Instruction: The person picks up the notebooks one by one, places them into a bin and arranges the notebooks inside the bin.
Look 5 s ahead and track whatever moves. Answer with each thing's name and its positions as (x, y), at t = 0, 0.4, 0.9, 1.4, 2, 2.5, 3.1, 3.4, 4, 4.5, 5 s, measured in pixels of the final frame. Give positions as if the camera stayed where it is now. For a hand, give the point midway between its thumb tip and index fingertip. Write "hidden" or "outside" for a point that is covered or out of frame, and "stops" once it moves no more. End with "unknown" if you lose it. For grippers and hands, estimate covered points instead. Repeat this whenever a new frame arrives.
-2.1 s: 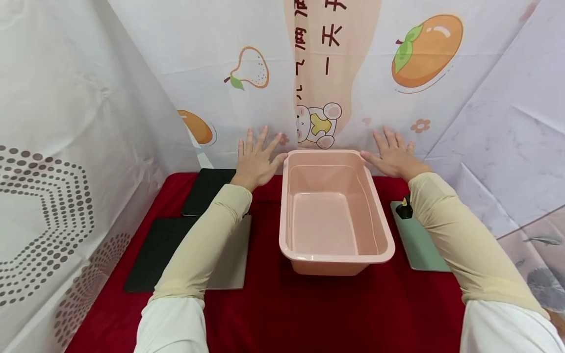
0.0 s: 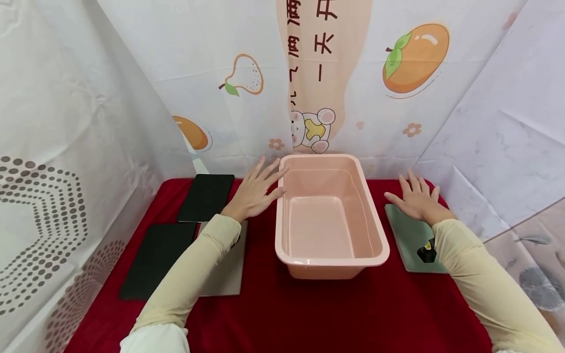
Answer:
green notebook: (416, 237) (416, 237) (416, 237) (416, 237) (416, 237) (416, 237) (416, 236) (418, 235) (421, 234) (421, 232) (425, 227)
right hand: (393, 183) (398, 190) (402, 199) (411, 207) (420, 219) (429, 225) (430, 227) (430, 223) (431, 215) (435, 215) (439, 210)

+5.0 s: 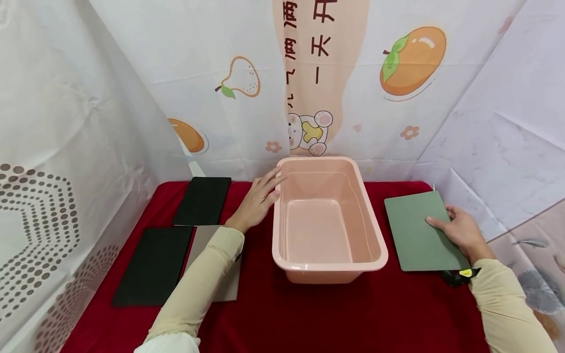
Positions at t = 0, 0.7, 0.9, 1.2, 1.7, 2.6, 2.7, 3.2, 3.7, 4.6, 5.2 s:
green notebook: (423, 230) (423, 220) (424, 216) (427, 211) (430, 202) (430, 188) (428, 187) (423, 182) (409, 175) (384, 163) (362, 164)
right hand: (437, 213) (445, 201) (446, 197) (449, 191) (451, 182) (449, 165) (446, 165) (439, 157) (423, 149) (398, 132) (377, 137)

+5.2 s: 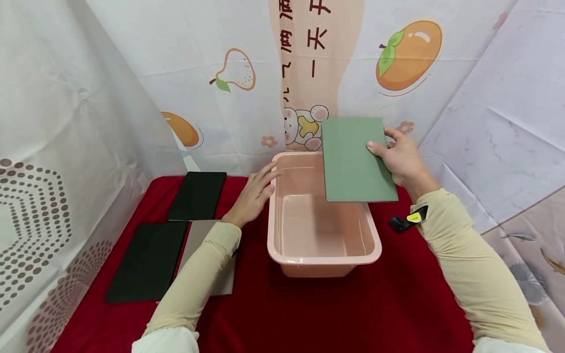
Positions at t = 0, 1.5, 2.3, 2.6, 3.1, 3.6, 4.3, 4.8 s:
green notebook: (358, 160) (324, 178) (320, 187) (317, 191) (309, 195) (309, 199) (309, 204) (310, 210)
right hand: (373, 133) (344, 152) (336, 160) (331, 163) (323, 172) (321, 173) (323, 175) (319, 186)

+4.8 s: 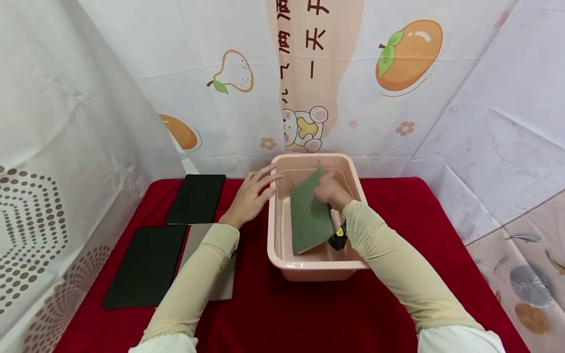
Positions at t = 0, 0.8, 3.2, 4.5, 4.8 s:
green notebook: (310, 213) (311, 215) (318, 226) stops
left hand: (276, 181) (277, 181) (277, 181) (275, 163) unknown

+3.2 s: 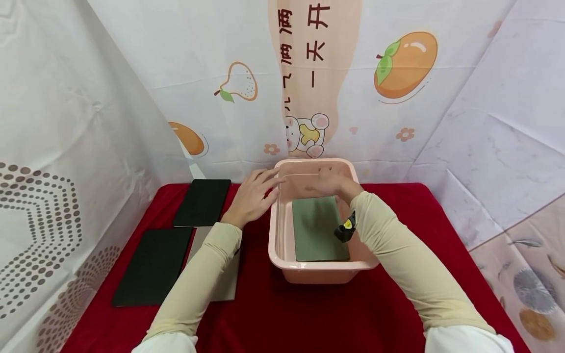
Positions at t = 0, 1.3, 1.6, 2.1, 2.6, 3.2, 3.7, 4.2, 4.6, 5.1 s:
left hand: (280, 184) (278, 167) unknown

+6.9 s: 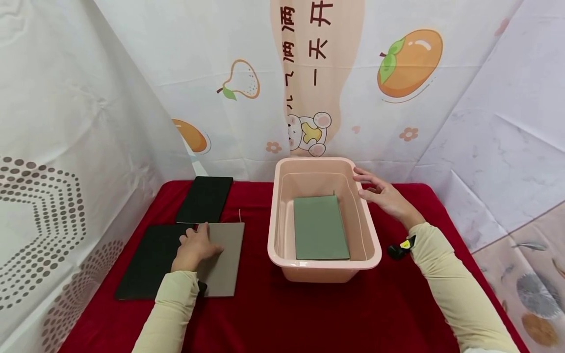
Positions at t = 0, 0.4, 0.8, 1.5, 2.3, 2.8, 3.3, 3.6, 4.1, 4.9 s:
gray-brown notebook: (215, 258) (215, 258) (215, 258) (215, 258) (214, 257) (214, 255) (216, 254) (216, 253) (217, 249) (212, 233)
left hand: (209, 236) (205, 241) (203, 243) (201, 244) (201, 246) (199, 239) (198, 232) (199, 229) (198, 224) (189, 209)

